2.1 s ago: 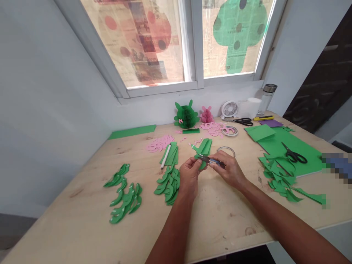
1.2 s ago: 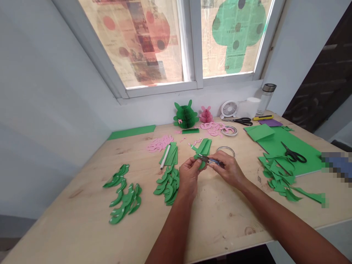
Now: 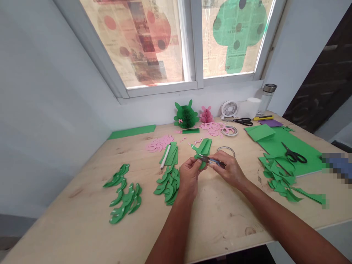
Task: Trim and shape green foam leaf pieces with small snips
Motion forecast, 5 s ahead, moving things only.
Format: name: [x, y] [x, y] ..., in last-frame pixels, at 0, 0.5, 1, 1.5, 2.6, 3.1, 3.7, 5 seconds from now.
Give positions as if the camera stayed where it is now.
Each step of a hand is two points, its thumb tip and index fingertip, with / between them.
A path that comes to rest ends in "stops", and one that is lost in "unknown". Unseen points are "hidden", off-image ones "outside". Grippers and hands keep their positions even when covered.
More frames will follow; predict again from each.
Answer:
left hand: [204, 161]/[201, 161] [204, 161]/[201, 160] [203, 160]/[201, 162] [201, 160]/[200, 162] [195, 159]/[196, 155] [199, 160]/[200, 161] [201, 161]/[200, 161] [195, 159]/[193, 159]

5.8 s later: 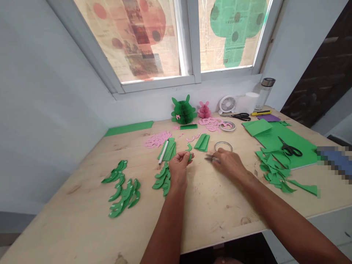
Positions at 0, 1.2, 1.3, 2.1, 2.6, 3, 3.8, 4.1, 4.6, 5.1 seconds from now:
small blue-handled snips: [213, 159] [223, 148] [223, 148] [226, 148] stops
curved green foam leaf piece: [190, 153] [195, 154] [195, 154] [196, 153] [201, 154] [203, 155] [204, 155] [204, 155] [207, 154] [209, 153]
left hand: [191, 153]/[189, 154] [195, 154]/[193, 155] [195, 154]/[193, 155] [197, 154]/[195, 155] [203, 156]/[201, 156] [204, 156]/[203, 157] [206, 158]/[204, 154] [205, 159]/[203, 152] [209, 161]/[204, 152] [206, 160]/[205, 159]
right hand: [216, 161]/[213, 159] [223, 148]/[222, 145] [223, 147]/[222, 143] [211, 154]/[207, 155] [207, 156]/[204, 157] [206, 158]/[204, 157] [208, 156]/[207, 157] [206, 159]/[206, 160] [208, 157]/[208, 158] [210, 153]/[211, 155]

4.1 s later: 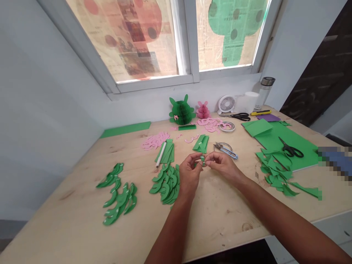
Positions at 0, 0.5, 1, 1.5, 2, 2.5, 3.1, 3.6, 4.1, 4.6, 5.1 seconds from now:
curved green foam leaf piece: [203, 158] [207, 156] [208, 156] stops
left hand: [205, 162]/[202, 155] [209, 164]/[204, 155] [205, 163]/[205, 161] [206, 162]/[205, 161] [207, 162]/[205, 162] [208, 162]/[207, 161] stops
right hand: [206, 163]/[206, 163] [207, 160]/[208, 160] [210, 156]/[211, 157] [207, 160]/[207, 161] [208, 160]/[207, 161] [209, 160]/[208, 160] stops

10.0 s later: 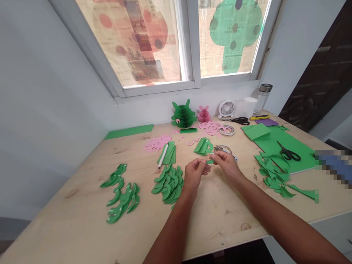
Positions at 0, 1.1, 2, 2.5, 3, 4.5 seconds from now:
curved green foam leaf piece: [210, 156] [196, 150] [198, 150] stops
left hand: [208, 160]/[208, 164] [197, 158]/[196, 159] [199, 159]/[197, 159] stops
right hand: [211, 155]/[211, 160] [209, 168]/[206, 171] [213, 178]/[211, 180] [210, 176]/[209, 177] [211, 159]/[211, 161] [210, 159]/[211, 164]

